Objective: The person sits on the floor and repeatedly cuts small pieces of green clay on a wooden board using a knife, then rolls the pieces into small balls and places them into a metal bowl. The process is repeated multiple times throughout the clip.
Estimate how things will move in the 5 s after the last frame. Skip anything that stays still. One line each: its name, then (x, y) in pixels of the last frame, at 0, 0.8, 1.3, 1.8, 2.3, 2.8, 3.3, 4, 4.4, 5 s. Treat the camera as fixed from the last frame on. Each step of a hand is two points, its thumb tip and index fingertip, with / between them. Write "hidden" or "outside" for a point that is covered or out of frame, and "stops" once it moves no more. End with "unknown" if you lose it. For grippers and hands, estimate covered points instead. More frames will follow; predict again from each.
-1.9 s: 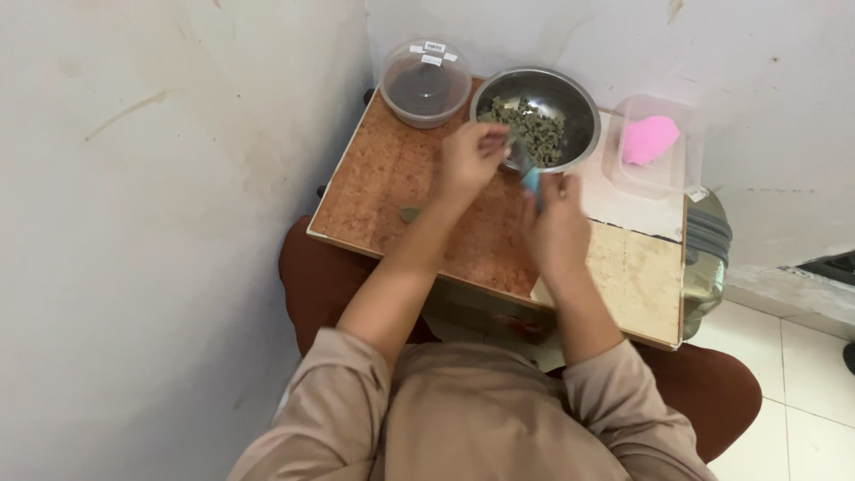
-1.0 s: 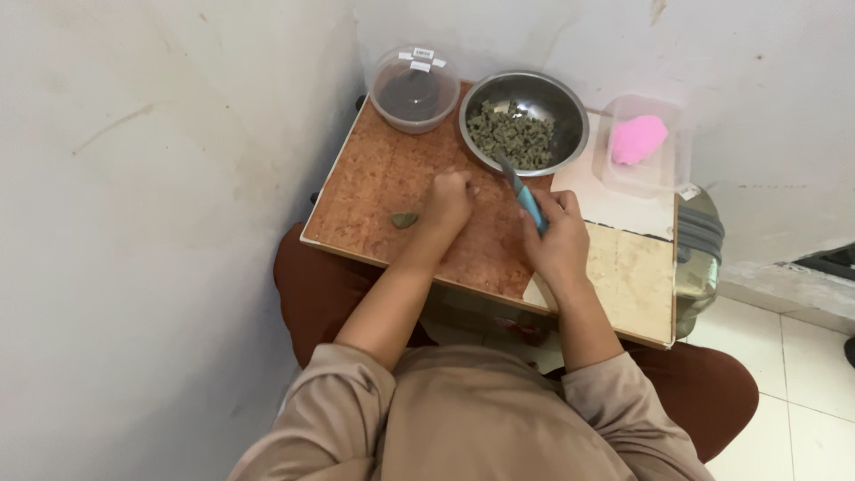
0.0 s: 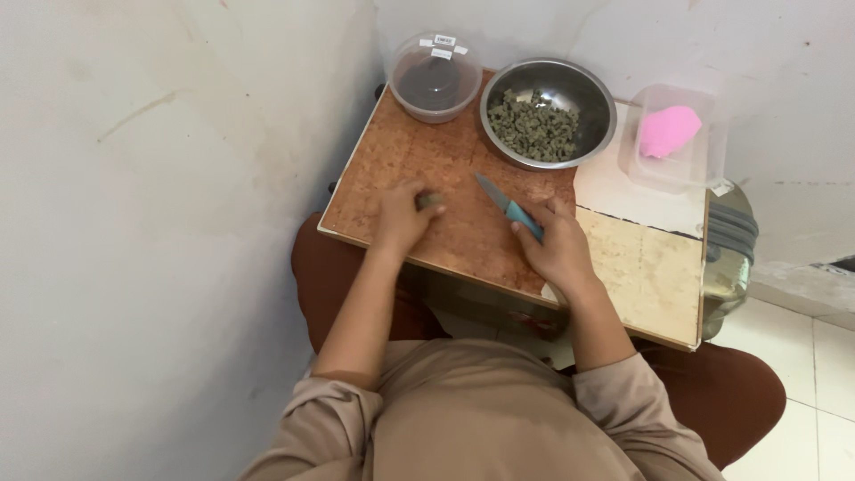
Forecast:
knife with blue handle: (516, 212) (501, 221) (490, 212) (564, 205) (572, 208) stops
green clay lump: (426, 200) (473, 204) (472, 199) (430, 184) (422, 188) (414, 193) (412, 191) stops
left hand: (445, 208)/(433, 192) (473, 205)/(475, 199) (467, 202)/(468, 196) (439, 185)/(431, 184) (427, 191)/(424, 190) (433, 202)/(420, 193) (413, 193)/(416, 177) (419, 191)/(411, 185) (414, 186)/(415, 179) (405, 191)/(415, 190)
right hand: (517, 225)/(521, 205) (507, 245)/(511, 224) (500, 240)/(503, 213) (573, 217)/(573, 203) (448, 173)/(442, 162) (476, 257)/(473, 204) (422, 186)/(424, 138) (429, 195)/(432, 145) (465, 240)/(461, 189) (428, 175)/(430, 130)

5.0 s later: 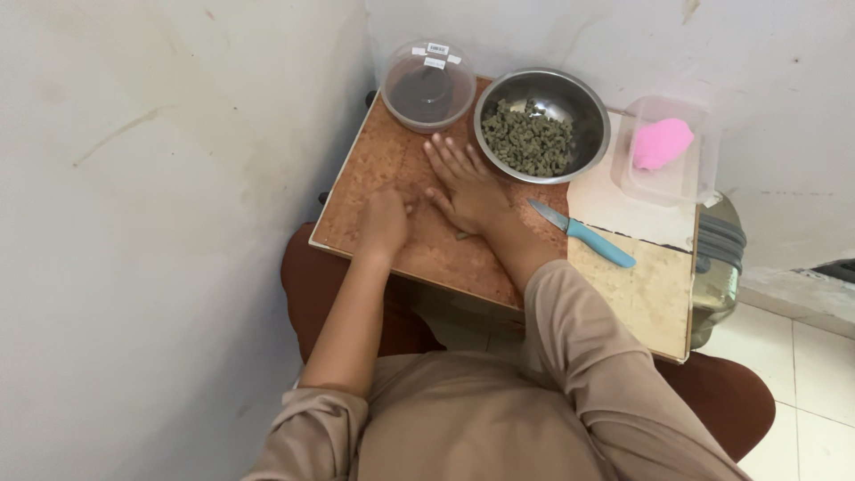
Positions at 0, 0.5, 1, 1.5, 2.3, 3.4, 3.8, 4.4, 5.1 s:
green clay lump: (410, 204) (410, 204) (411, 204) (411, 204) (405, 207) (396, 209) stops
small green clay piece: (470, 234) (470, 235) (469, 236) (483, 234) (508, 231) (526, 253) (477, 230) (504, 281) (484, 222)
left hand: (404, 206)/(415, 204) (415, 210)/(406, 210) (410, 206)/(407, 207) (411, 205)/(410, 199) (432, 213)/(404, 210) (405, 222)/(399, 202) (402, 216)/(401, 208) (397, 213)/(396, 204) (410, 192)/(402, 180)
right hand: (427, 191)/(429, 144) (497, 289)/(496, 234) (428, 184)/(430, 149) (484, 276)/(478, 230) (431, 209)/(433, 173) (460, 272)/(457, 224) (424, 167)/(426, 138) (502, 274)/(493, 224) (529, 215)/(526, 198)

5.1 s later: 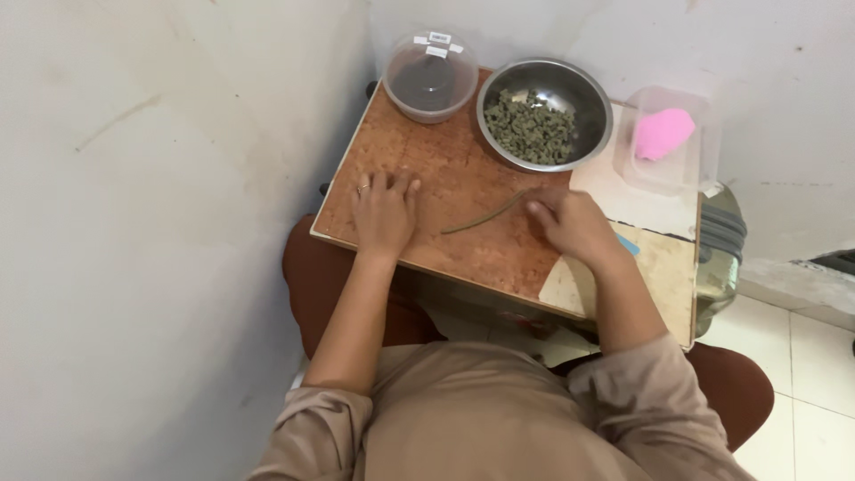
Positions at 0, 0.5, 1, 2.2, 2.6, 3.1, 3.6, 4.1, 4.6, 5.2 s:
knife with blue handle: (601, 228) (576, 224) (530, 234) (506, 211) (513, 227) (514, 218) (503, 209) (501, 212) (502, 222) (500, 225)
small green clay piece: (489, 216) (493, 218) (458, 218) (452, 210) (453, 211) (453, 212) (455, 212) (456, 210) hidden hidden
left hand: (416, 184)/(408, 172) (494, 223)/(489, 218) (495, 216)/(490, 203) (483, 207)/(488, 199) (479, 204)/(485, 200) (482, 205)/(484, 198) (480, 205)/(482, 199) (477, 205)/(480, 199) stops
right hand: (535, 210)/(531, 193) (574, 242)/(584, 228) (527, 245)/(533, 225) (507, 230)/(512, 207) (515, 249)/(522, 226) (510, 235)/(518, 217) (506, 229)/(511, 207) (503, 237)/(509, 208) (506, 250)/(511, 222) (503, 248)/(509, 224)

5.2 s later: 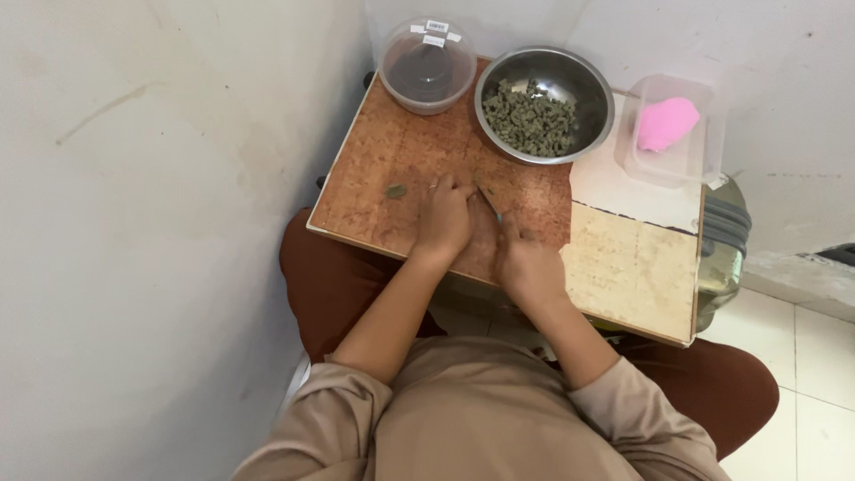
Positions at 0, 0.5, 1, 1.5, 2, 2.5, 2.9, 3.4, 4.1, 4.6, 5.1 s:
knife with blue handle: (498, 216) (500, 220) (503, 209) (495, 200) (484, 198) (483, 203) (492, 222) (489, 210) (490, 219) (492, 215) (487, 199)
left hand: (471, 197)/(475, 189) (471, 196)/(473, 189) (471, 195)/(472, 190) (468, 196)/(467, 190) (462, 198)/(463, 189) (461, 198)/(466, 189) (463, 202)/(465, 197) (452, 208)/(458, 199) (457, 202)/(460, 196) stops
right hand: (502, 240)/(508, 216) (502, 242)/(509, 216) (505, 231)/(514, 209) (494, 219)/(500, 197) (487, 218)/(494, 194) (490, 229)/(492, 196) (496, 244)/(502, 221) (489, 228)/(496, 204) (493, 241)/(498, 218) (493, 233)/(500, 207) (489, 220)/(497, 196)

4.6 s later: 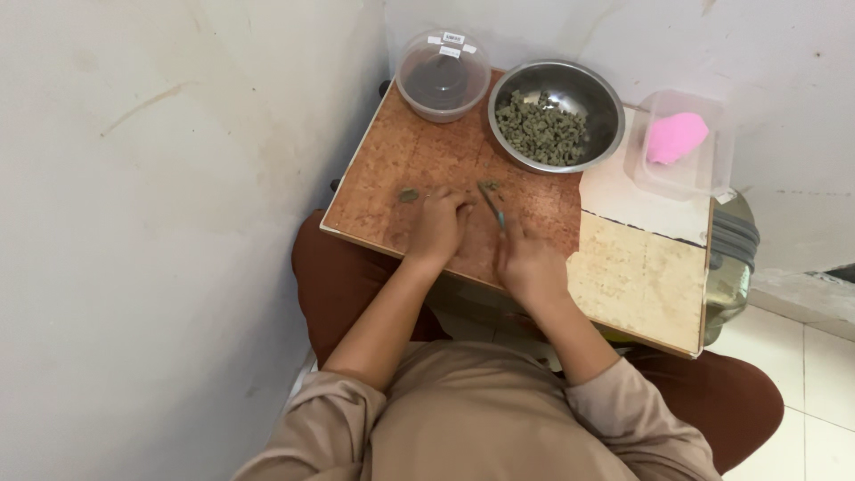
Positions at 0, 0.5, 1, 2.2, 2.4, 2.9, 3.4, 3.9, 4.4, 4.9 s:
knife with blue handle: (501, 219) (496, 204) (492, 213) (489, 211) (502, 216) (491, 207) (491, 210) (531, 212) (507, 192) (505, 222)
left hand: (467, 205)/(471, 197) (470, 205)/(471, 196) (466, 207)/(470, 201) (468, 203)/(470, 195) (471, 205)/(470, 201) (467, 205)/(467, 200) (467, 201)/(465, 195) (438, 201)/(440, 181) (462, 202)/(466, 186) (479, 226)/(465, 187)
right hand: (501, 237)/(509, 212) (497, 224)/(505, 201) (494, 234)/(501, 211) (492, 235)/(500, 209) (502, 236)/(514, 208) (492, 227)/(502, 203) (493, 228)/(503, 210) (528, 225)/(539, 214) (505, 206)/(516, 199) (504, 236)/(514, 226)

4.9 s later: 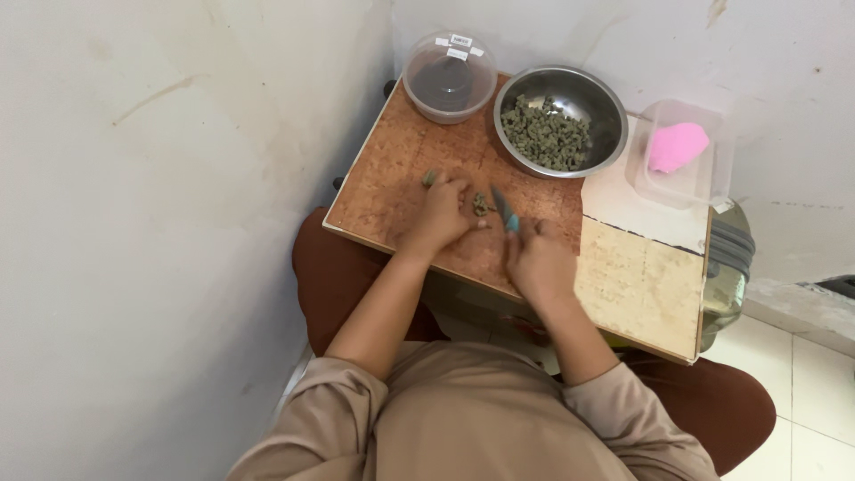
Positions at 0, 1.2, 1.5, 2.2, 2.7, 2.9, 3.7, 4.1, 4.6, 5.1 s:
knife with blue handle: (512, 222) (530, 177) (537, 120) (618, 83) (537, 182) (503, 199) (579, 220) stops
green clay lump: (429, 178) (429, 178) (429, 178) (429, 178) (460, 178) (459, 180) (517, 205) hidden hidden hidden
left hand: (484, 225)/(472, 187) (488, 228)/(483, 217) (435, 126)/(428, 122) (537, 125)/(538, 112) (442, 177)/(424, 163) (446, 181)/(440, 172) (495, 213)/(496, 200) (418, 164)/(418, 151) (418, 173)/(424, 158) (419, 171)/(424, 159)
right hand: (510, 236)/(520, 227) (534, 194)/(537, 178) (540, 138)/(544, 125) (618, 89)/(607, 93) (539, 194)/(543, 182) (506, 215)/(518, 202) (584, 234)/(589, 215) (444, 173)/(444, 146) (475, 236)/(476, 184) (472, 229)/(470, 183)

